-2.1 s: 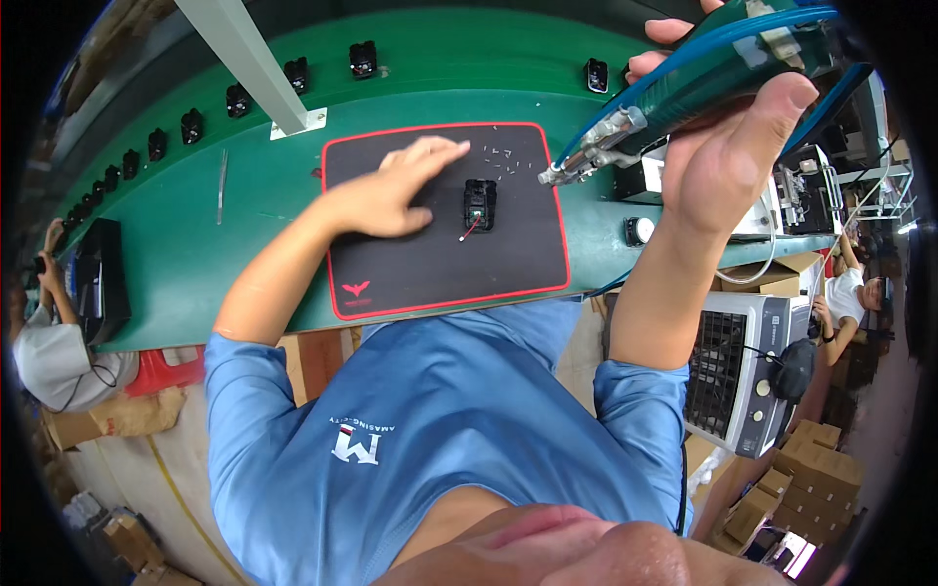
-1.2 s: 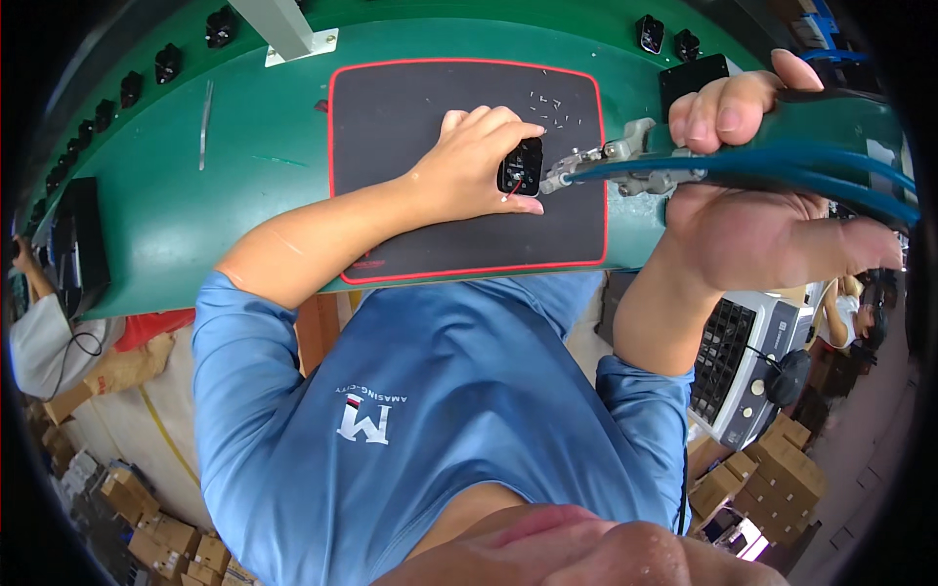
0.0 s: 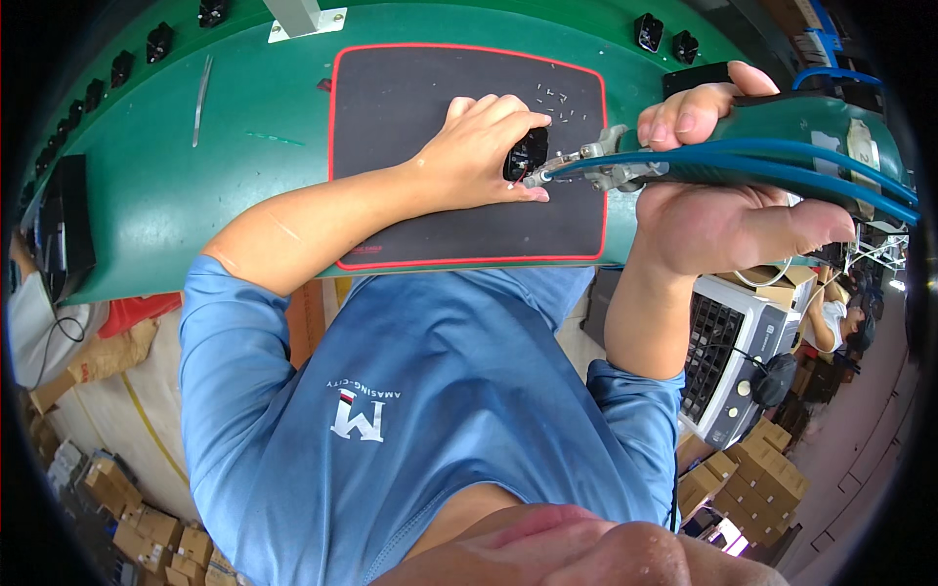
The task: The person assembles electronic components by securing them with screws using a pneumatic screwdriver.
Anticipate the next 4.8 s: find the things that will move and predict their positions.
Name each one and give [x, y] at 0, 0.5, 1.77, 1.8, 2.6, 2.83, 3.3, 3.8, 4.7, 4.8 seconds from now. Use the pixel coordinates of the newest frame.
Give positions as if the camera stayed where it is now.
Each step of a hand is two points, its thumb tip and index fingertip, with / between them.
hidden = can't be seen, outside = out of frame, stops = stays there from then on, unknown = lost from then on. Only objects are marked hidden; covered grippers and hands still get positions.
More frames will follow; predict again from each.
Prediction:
green pneumatic screwdriver: [755, 146] [745, 137] [749, 94] [783, 125] [829, 129] [831, 131] [838, 128] [826, 109] [795, 131] [794, 147]
small black electronic component: [525, 154] [523, 156] [514, 155] [526, 159] outside outside outside stops
small black electronic component: [648, 31] [648, 31] [648, 31] [648, 31] [648, 31] [648, 31] [635, 21] [636, 14] [536, 155] [533, 159]
left hand: [537, 199]/[549, 123] [532, 200]/[544, 125] [527, 202]/[548, 129] [526, 200]/[549, 126] outside outside [602, 53]/[618, 9] [618, 32]/outside [532, 193]/[545, 134] [529, 200]/[544, 144]
right hand: [836, 294]/[741, 61] [830, 248]/[709, 45] [852, 264]/[757, 39] [875, 282]/[792, 41] [888, 198]/[819, 67] [886, 198]/[819, 72] [882, 193]/[816, 69] [863, 156]/[804, 59] [892, 235]/[780, 38] [888, 250]/[776, 52]

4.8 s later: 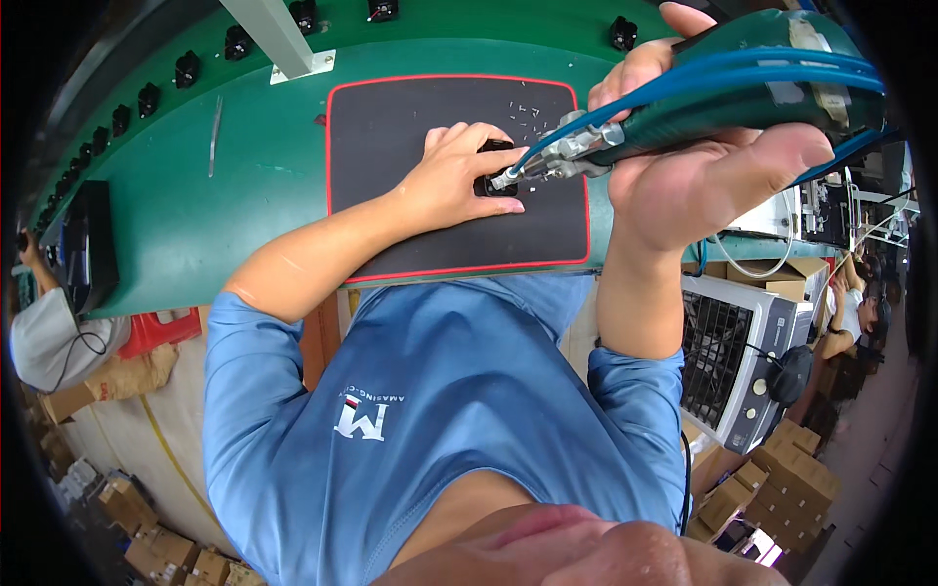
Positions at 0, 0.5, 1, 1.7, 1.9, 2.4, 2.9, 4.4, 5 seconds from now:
green pneumatic screwdriver: [718, 92] [699, 105] [690, 106] [715, 87] [666, 74] [653, 80] [650, 85] [800, 93] [769, 67]
small black electronic component: [497, 168] [495, 168] [495, 168] [495, 177] [498, 181] [496, 183] [498, 182] [417, 1] [417, 1]
small black electronic component: [623, 32] [623, 32] [623, 32] [623, 32] [623, 32] [623, 32] [623, 32] [623, 32] [502, 136]
left hand: [513, 213]/[523, 159] [515, 210]/[525, 153] [515, 210]/[525, 153] [513, 215]/[524, 154] [518, 217]/[521, 160] [516, 219]/[521, 162] [518, 219]/[519, 163] [556, 55]/[582, 3] [507, 173]/[525, 109]
right hand: [854, 168]/[678, 6] [800, 191]/[626, 33] [797, 231]/[639, 39] [873, 176]/outside [821, 151]/[623, 6] [782, 177]/[595, 14] [752, 173]/[597, 28] [858, 153]/[766, 46] [842, 114]/[745, 21]

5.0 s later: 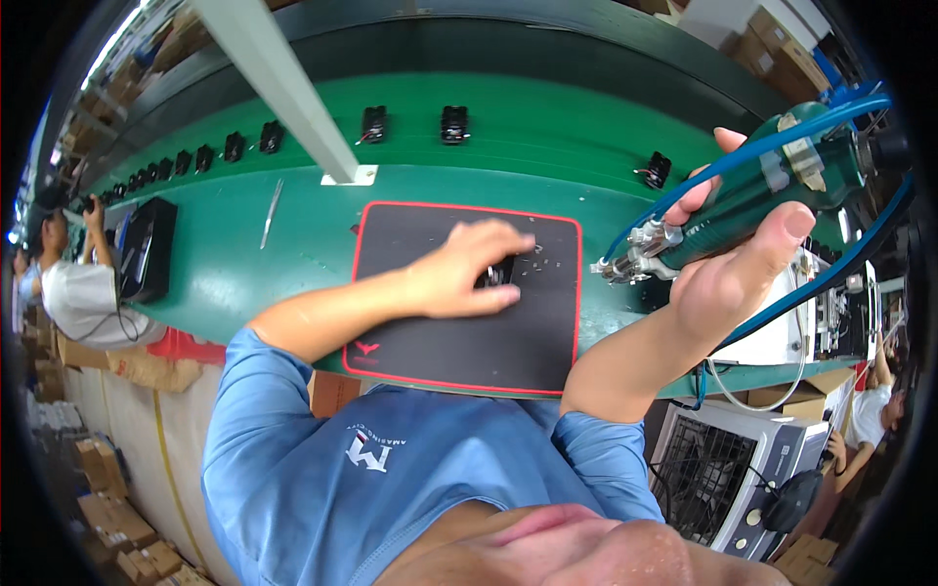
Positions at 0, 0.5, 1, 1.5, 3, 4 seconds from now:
green pneumatic screwdriver: [740, 190] [665, 235] [610, 262] [615, 275] [652, 241] [588, 242]
small black electronic component: [495, 270] [482, 307] [484, 308] [485, 303] [483, 309] [482, 311]
left hand: [507, 300]/[530, 242] [504, 343]/[525, 284] [504, 344]/[524, 278] [507, 346]/[526, 276] [506, 346]/[521, 277] [508, 346]/[523, 284]
right hand: [819, 225]/[724, 138] [791, 309]/[645, 136] [712, 371]/[571, 193] [709, 380]/[572, 206] [859, 376]/[619, 102] [700, 345]/[551, 176]

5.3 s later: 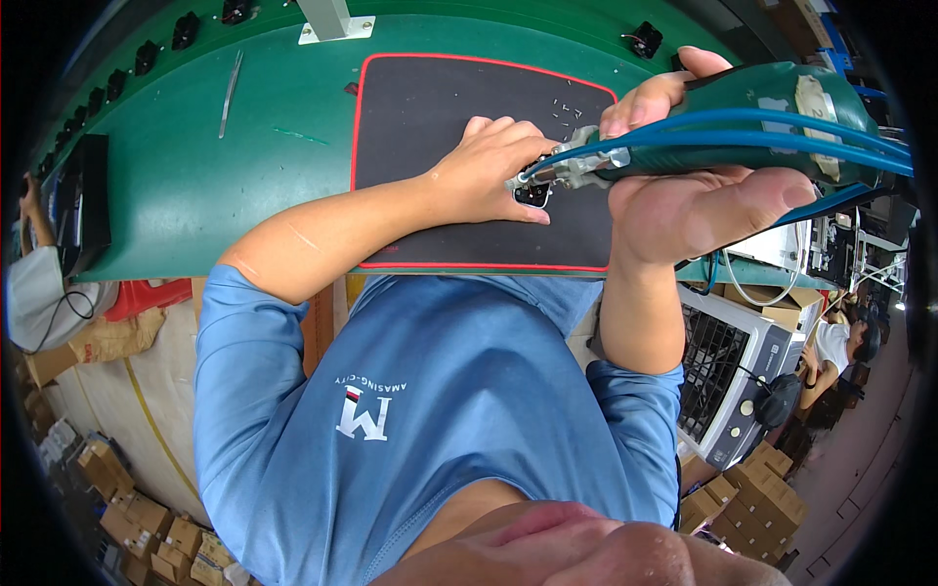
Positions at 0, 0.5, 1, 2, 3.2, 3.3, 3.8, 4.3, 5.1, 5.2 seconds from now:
green pneumatic screwdriver: [725, 127] [782, 153] [779, 141] hidden [828, 145] [832, 150] [835, 155] [806, 110] [754, 145] [753, 144]
small black electronic component: [532, 182] [522, 181] [530, 183] [536, 184] outside outside outside stops
small black electronic component: [643, 40] [643, 40] [643, 40] [643, 40] [643, 40] [643, 40] [621, 26] [544, 162] [532, 165] [531, 165]
left hand: [538, 222]/[560, 155] [526, 181]/[545, 155] [519, 178]/[526, 176] [540, 223]/[555, 149] [430, 7]/outside [425, 7]/outside [585, 52]/[604, 4] [512, 194]/[537, 134] [526, 198]/[552, 138] [527, 198]/[553, 138]
right hand: [812, 249]/[693, 51] [863, 281]/[781, 52] [858, 290]/[763, 54] unknown

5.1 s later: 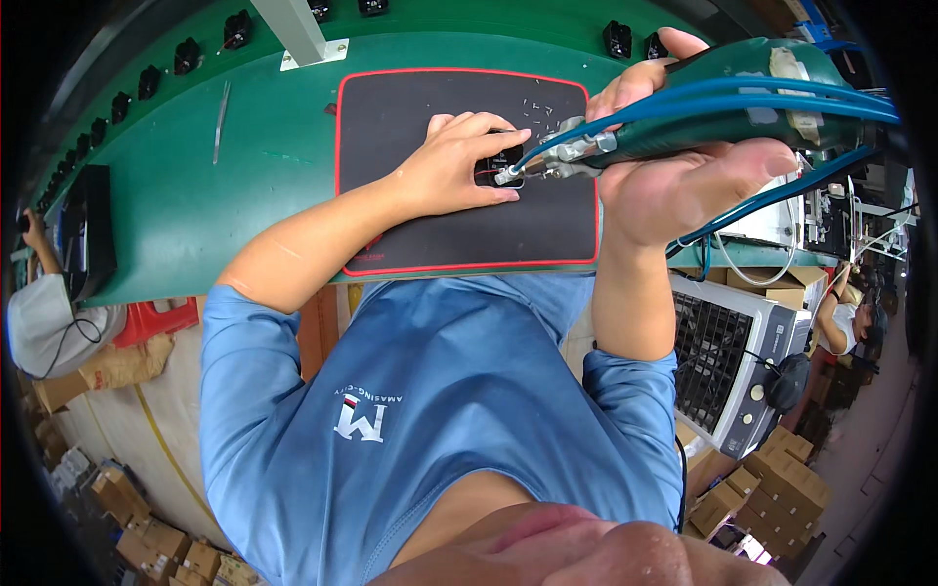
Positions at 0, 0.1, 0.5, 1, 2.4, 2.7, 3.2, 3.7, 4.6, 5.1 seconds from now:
green pneumatic screwdriver: [711, 105] [709, 105] [706, 102] [771, 124] [808, 109] [803, 98] [807, 106] [806, 108] [717, 119] [702, 125]
small black electronic component: [498, 161] [498, 162] [499, 159] [506, 171] [487, 58] outside outside stops
small black electronic component: [619, 38] [619, 38] [619, 38] [619, 38] [619, 38] [619, 38] [619, 38] [593, 20] [506, 177] [504, 175]
left hand: [507, 199]/[526, 137] [508, 199]/[528, 137] [508, 199]/[529, 138] [507, 208]/[536, 142] [472, 115]/[490, 43] [408, 22]/outside [564, 68]/[588, 20] [573, 52]/[570, 5] [515, 221]/[542, 160] [517, 215]/[541, 160]
right hand: [800, 214]/[665, 36] [795, 213]/[661, 37] [789, 214]/[660, 38] [873, 248]/[745, 20] [893, 190]/[800, 42] [860, 144]/[778, 43] [865, 158]/[789, 62] [863, 160]/[783, 54] [821, 248]/[675, 33] [799, 216]/[656, 51]

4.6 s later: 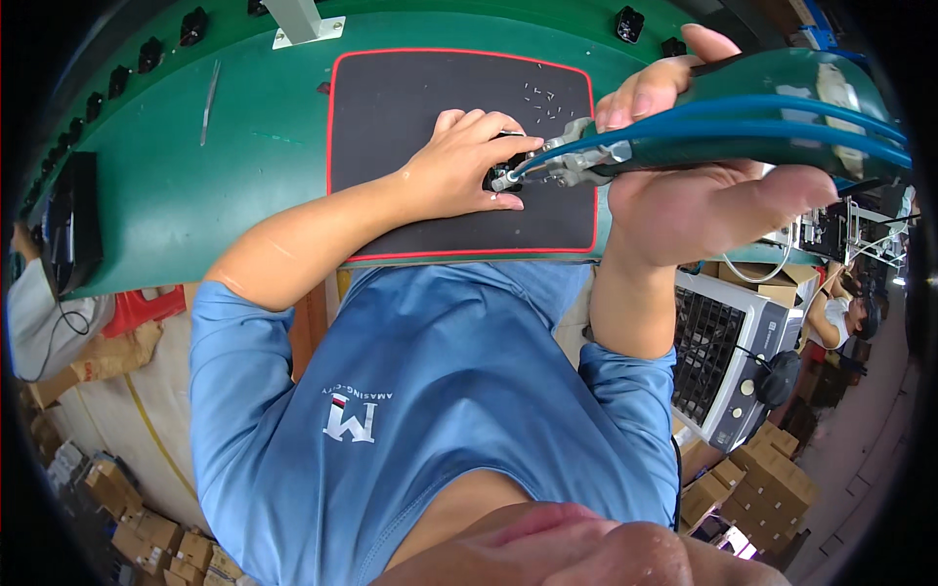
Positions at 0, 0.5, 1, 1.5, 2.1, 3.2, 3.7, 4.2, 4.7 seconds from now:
green pneumatic screwdriver: [733, 117] [714, 122] [739, 122] [702, 103] [691, 109] [815, 109] [826, 113] [815, 94] [742, 97]
small black electronic component: [506, 163] [504, 161] [496, 162] [505, 173] [505, 170] outside outside stops
small black electronic component: [627, 23] [627, 23] [627, 23] [627, 23] [627, 23] [627, 23] [603, 12] [558, 80] [497, 152]
left hand: [510, 207]/[540, 146] [512, 202]/[539, 146] [508, 197]/[528, 144] [516, 209]/[540, 143] [518, 205]/[539, 141] outside [575, 41]/[600, 5] [511, 119]/[539, 76] [501, 199]/[524, 138]
right hand: [827, 256]/[695, 26] [807, 222]/[669, 42] [845, 288]/[726, 19] [804, 210]/[645, 15] [772, 237]/[635, 46] [870, 168]/[792, 53] [867, 171]/[799, 60] [840, 129]/[788, 49] [841, 240]/[701, 7]

